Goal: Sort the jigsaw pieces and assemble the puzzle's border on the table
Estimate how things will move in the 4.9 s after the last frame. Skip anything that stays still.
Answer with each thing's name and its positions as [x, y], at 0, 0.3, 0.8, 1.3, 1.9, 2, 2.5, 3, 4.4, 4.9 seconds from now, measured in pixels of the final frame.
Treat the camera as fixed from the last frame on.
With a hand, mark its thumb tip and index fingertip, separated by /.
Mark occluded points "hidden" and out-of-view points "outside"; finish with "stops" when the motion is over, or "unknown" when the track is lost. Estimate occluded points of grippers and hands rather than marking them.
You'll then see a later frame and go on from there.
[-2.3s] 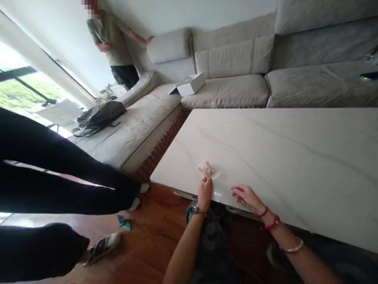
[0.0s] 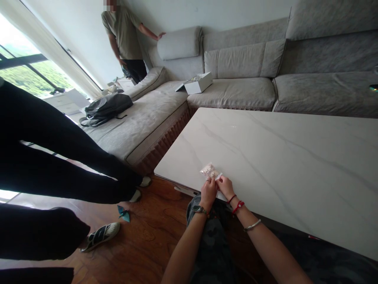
small clear plastic bag: [211, 172] [209, 172] [210, 173] [214, 175] [211, 172] [210, 170] [207, 170] [210, 168] [208, 164] [204, 164]
left hand: [215, 184]/[216, 183] [214, 182]/[215, 182] [214, 182]/[215, 182] [213, 184]/[213, 180] [204, 178]/[208, 170] [203, 176]/[205, 169] [201, 174]/[203, 168] [203, 172]/[206, 165] [202, 164]/[206, 160] [201, 168]/[202, 159]
right hand: [216, 181]/[218, 185] [215, 179]/[217, 183] [217, 180]/[216, 178] [219, 184]/[215, 173] [223, 173]/[220, 170] [225, 173]/[223, 170] [227, 180]/[225, 176] [227, 179]/[225, 176] [227, 179]/[225, 176] [225, 177]/[224, 175]

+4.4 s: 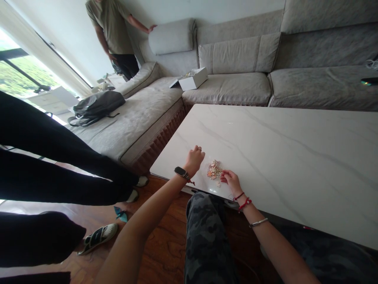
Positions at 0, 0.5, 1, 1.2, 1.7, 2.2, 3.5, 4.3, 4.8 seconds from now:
small clear plastic bag: [205, 161] [201, 162] [220, 166] [228, 166] [220, 194] [220, 197] [216, 180] [216, 182] [211, 178]
left hand: [199, 162]/[203, 157] [198, 166]/[200, 156] [212, 179]/[200, 167] [208, 182]/[205, 175] [218, 184]/[217, 185] [219, 186]/[218, 190] [215, 171]/[213, 173] [213, 173]/[212, 176] [208, 170]/[204, 174]
right hand: [224, 175]/[223, 173] [223, 173]/[221, 171] [229, 163]/[230, 164] [238, 166]/[239, 168] [225, 185]/[224, 187] [219, 188]/[219, 190] [223, 173]/[222, 173] [215, 173]/[215, 177] [216, 172]/[217, 175]

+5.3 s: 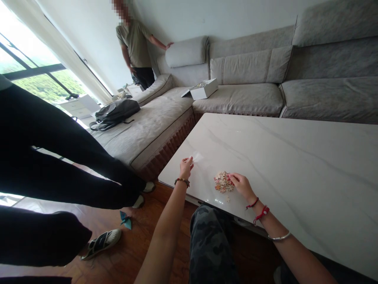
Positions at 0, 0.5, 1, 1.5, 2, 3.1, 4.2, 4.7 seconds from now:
pile of small jigsaw pieces: [224, 181] [224, 181] [224, 181] [222, 181] [223, 181] [282, 180] stops
left hand: [193, 157]/[191, 159] [206, 187]/[202, 185] [219, 183]/[220, 179] [224, 194]/[216, 177] [223, 191]/[220, 176] [280, 190]/[280, 176] [270, 185]/[270, 184] [264, 184]/[265, 182]
right hand: [230, 176]/[226, 177] [234, 187]/[232, 181] [224, 177]/[223, 178] [224, 191]/[224, 177] [222, 194]/[224, 174] [278, 190]/[282, 174] [300, 185]/[296, 184] [289, 194]/[286, 192]

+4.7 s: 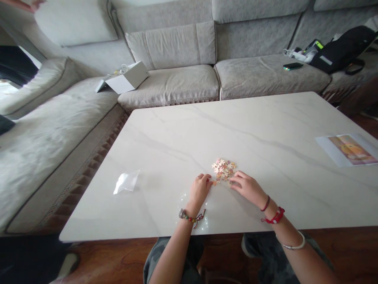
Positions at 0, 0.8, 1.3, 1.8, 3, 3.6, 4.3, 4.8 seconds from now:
left hand: [210, 182]/[211, 179] [218, 187]/[218, 184] [222, 188]/[221, 190] [217, 178]/[218, 174] [218, 175]/[220, 173] [218, 175]/[217, 176] [213, 181]/[214, 180] [209, 181]/[211, 181]
right hand: [232, 185]/[230, 184] [232, 187]/[229, 189] [233, 193]/[231, 195] [232, 187]/[228, 189] [232, 177]/[230, 174] [234, 167]/[234, 169] [221, 181]/[219, 180] [220, 178]/[217, 180]

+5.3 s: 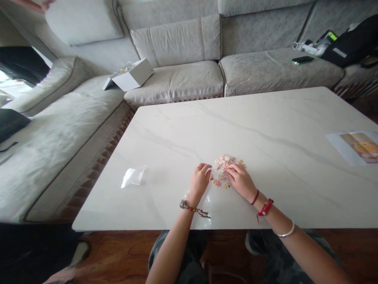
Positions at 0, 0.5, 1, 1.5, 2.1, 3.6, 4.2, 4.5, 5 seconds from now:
left hand: [209, 171]/[212, 169] [215, 168]/[217, 165] [215, 173]/[217, 173] [215, 163]/[216, 160] [216, 177]/[216, 178] [217, 167]/[218, 167] [225, 176]/[225, 174] [218, 173]/[220, 173] [223, 174]/[225, 171]
right hand: [228, 174]/[223, 173] [225, 171]/[222, 170] [231, 168]/[230, 168] [228, 169]/[228, 169] [225, 170]/[226, 169] [232, 170]/[227, 170] [230, 170]/[227, 172] [236, 172]/[230, 172] [232, 175]/[231, 177]

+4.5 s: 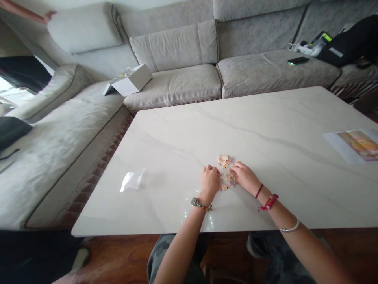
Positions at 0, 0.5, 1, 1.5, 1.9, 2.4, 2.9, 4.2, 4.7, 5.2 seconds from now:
left hand: [217, 175]/[218, 175] [222, 175]/[223, 173] [218, 173]/[222, 172] [213, 172]/[214, 173] [211, 173]/[212, 175] [212, 175]/[215, 174] [214, 182]/[215, 179] [219, 181]/[220, 179] [215, 170]/[218, 166] [223, 163]/[224, 164]
right hand: [234, 173]/[229, 174] [231, 177]/[229, 178] [236, 170]/[235, 173] [229, 179]/[227, 178] [227, 178]/[226, 179] [224, 172]/[223, 175] [229, 176]/[223, 177] [227, 177]/[224, 177] [237, 170]/[234, 170] [238, 172]/[234, 176]

